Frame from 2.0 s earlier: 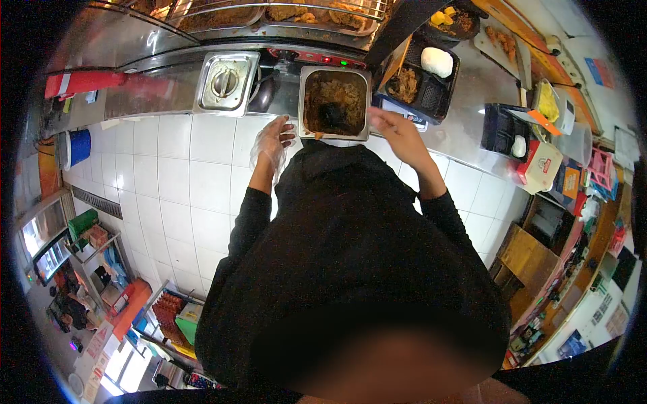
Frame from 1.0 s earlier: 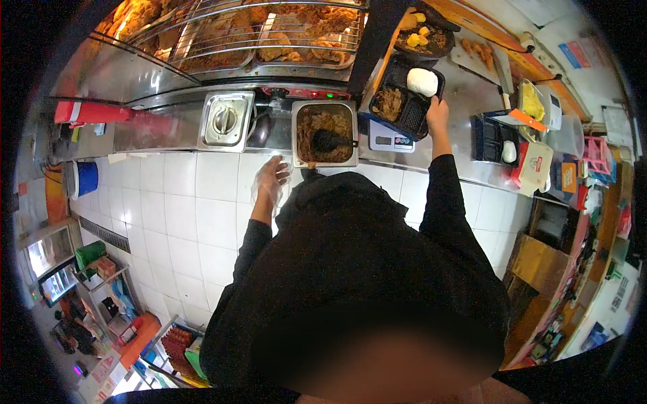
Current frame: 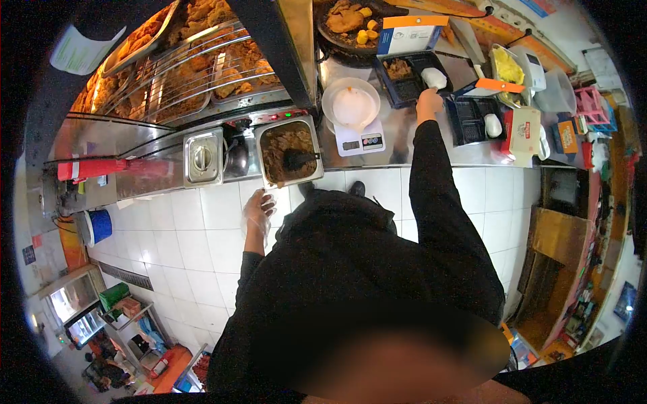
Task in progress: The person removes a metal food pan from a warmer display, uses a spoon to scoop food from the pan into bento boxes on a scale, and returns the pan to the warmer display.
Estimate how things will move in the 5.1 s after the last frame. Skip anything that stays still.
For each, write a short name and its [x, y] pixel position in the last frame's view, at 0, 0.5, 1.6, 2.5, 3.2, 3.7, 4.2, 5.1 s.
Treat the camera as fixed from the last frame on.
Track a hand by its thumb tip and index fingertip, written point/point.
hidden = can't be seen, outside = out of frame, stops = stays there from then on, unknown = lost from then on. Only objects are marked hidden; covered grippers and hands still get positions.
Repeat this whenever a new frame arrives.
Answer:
black bento box with orange flap: [476, 118] [475, 119] [451, 140] [360, 101] [360, 104] [360, 104] [353, 105] [354, 106]
left hand: [259, 191]/[265, 190] [272, 199]/[276, 198] [292, 205]/[296, 204] [285, 225]/[290, 223] [287, 223]/[290, 221] [288, 221]/[292, 220] [289, 222]/[293, 221] [284, 220]/[287, 217]
right hand: [424, 96]/[433, 99] [499, 140]/[497, 143] [481, 142]/[482, 139] [381, 69]/[392, 66] [380, 73]/[392, 71] [383, 81]/[394, 74] [378, 78]/[385, 72] [376, 136]/[387, 122]

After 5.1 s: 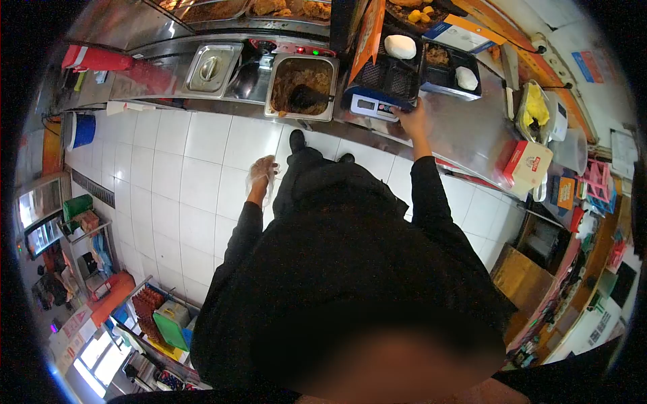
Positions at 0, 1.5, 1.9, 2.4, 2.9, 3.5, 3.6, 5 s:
left hand: [270, 158]/[274, 156] [243, 116]/[247, 119] [245, 115]/[249, 118] stops
right hand: [393, 107]/[410, 98] [393, 110]/[400, 107] [398, 109]/[403, 111] [398, 112]/[404, 115] [368, 109]/[405, 112] [353, 109]/[402, 112] [354, 111]/[404, 114] [402, 117]/[408, 121]

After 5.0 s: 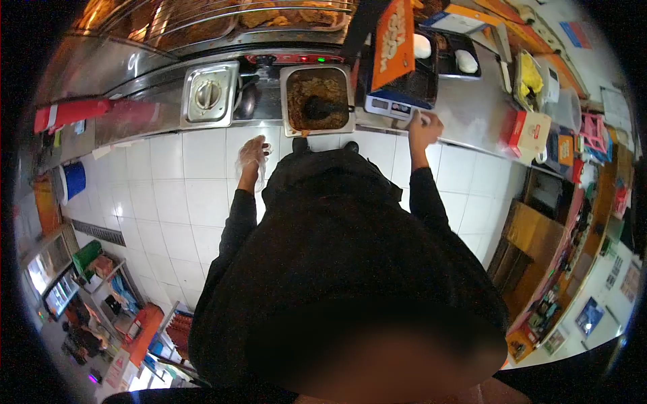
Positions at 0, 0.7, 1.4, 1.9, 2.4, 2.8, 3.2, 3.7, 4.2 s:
black slotted serving spoon: [323, 107] [311, 86] [318, 110] [313, 120] [330, 110] [334, 98] [340, 97] [429, 91] [406, 82]
left hand: [260, 138]/[263, 139] [283, 128]/[284, 126] [281, 126]/[289, 122] [283, 127]/[285, 124] stops
right hand: [416, 112]/[422, 115] [315, 100]/[317, 100] [315, 116]/[317, 115] [322, 127]/[321, 124] [333, 105]/[336, 110] [346, 102]/[341, 105] [362, 104]/[356, 109] [454, 103]/[446, 107] [417, 86]/[415, 80]

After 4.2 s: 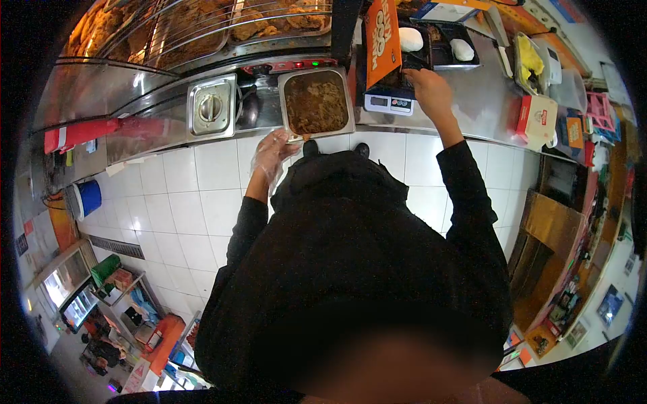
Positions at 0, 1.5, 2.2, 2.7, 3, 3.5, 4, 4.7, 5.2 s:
black slotted serving spoon: [402, 77] [325, 109] [326, 111] [321, 117] [322, 118] [325, 105] [316, 117] [349, 104] [399, 74]
left hand: [284, 134]/[289, 133] [283, 133]/[289, 130] [283, 132]/[290, 132] [284, 133]/[288, 133] [285, 133]/[289, 131] [285, 133]/[289, 131] [283, 133]/[287, 131] [286, 134]/[289, 131] [260, 122]/[255, 116]
right hand: [411, 79]/[408, 73] [340, 109]/[343, 109] [335, 106]/[336, 105] [329, 119]/[328, 116] [327, 121]/[327, 117] [338, 103]/[340, 105] [322, 117]/[326, 117] [371, 105]/[368, 108] [411, 74]/[410, 69]

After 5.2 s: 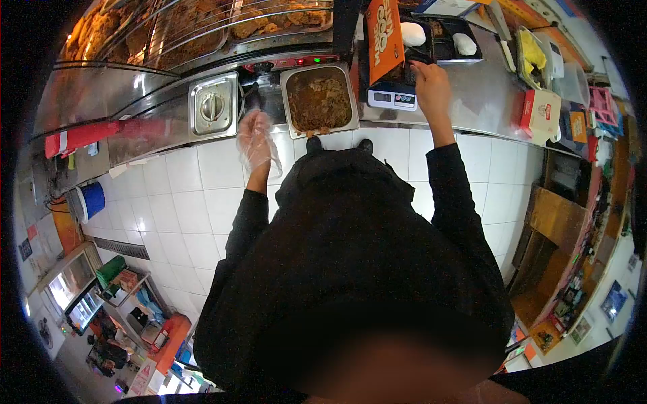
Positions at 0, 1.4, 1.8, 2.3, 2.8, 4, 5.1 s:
black bento box with orange flap: [399, 57] [399, 57] [400, 56] [444, 62] [486, 102] [469, 96] [469, 96]
black slotted serving spoon: [402, 69] [305, 102] [305, 102] [305, 102] [305, 102] [305, 102] hidden
square steel pan lid: [213, 105] [213, 105] [213, 105] [213, 105] [213, 105] [226, 115] [277, 96]
left hand: [263, 119]/[257, 114] [248, 123]/[224, 124] [248, 123]/[226, 122] [250, 122]/[229, 122] [247, 117]/[227, 117] [219, 124]/[212, 123] [251, 129]/[244, 111]
right hand: [415, 69]/[414, 64] [446, 74]/[446, 72] [428, 59]/[428, 64] [465, 74]/[461, 73] [499, 118]/[493, 125] [410, 75]/[413, 71] [326, 97]/[319, 89]

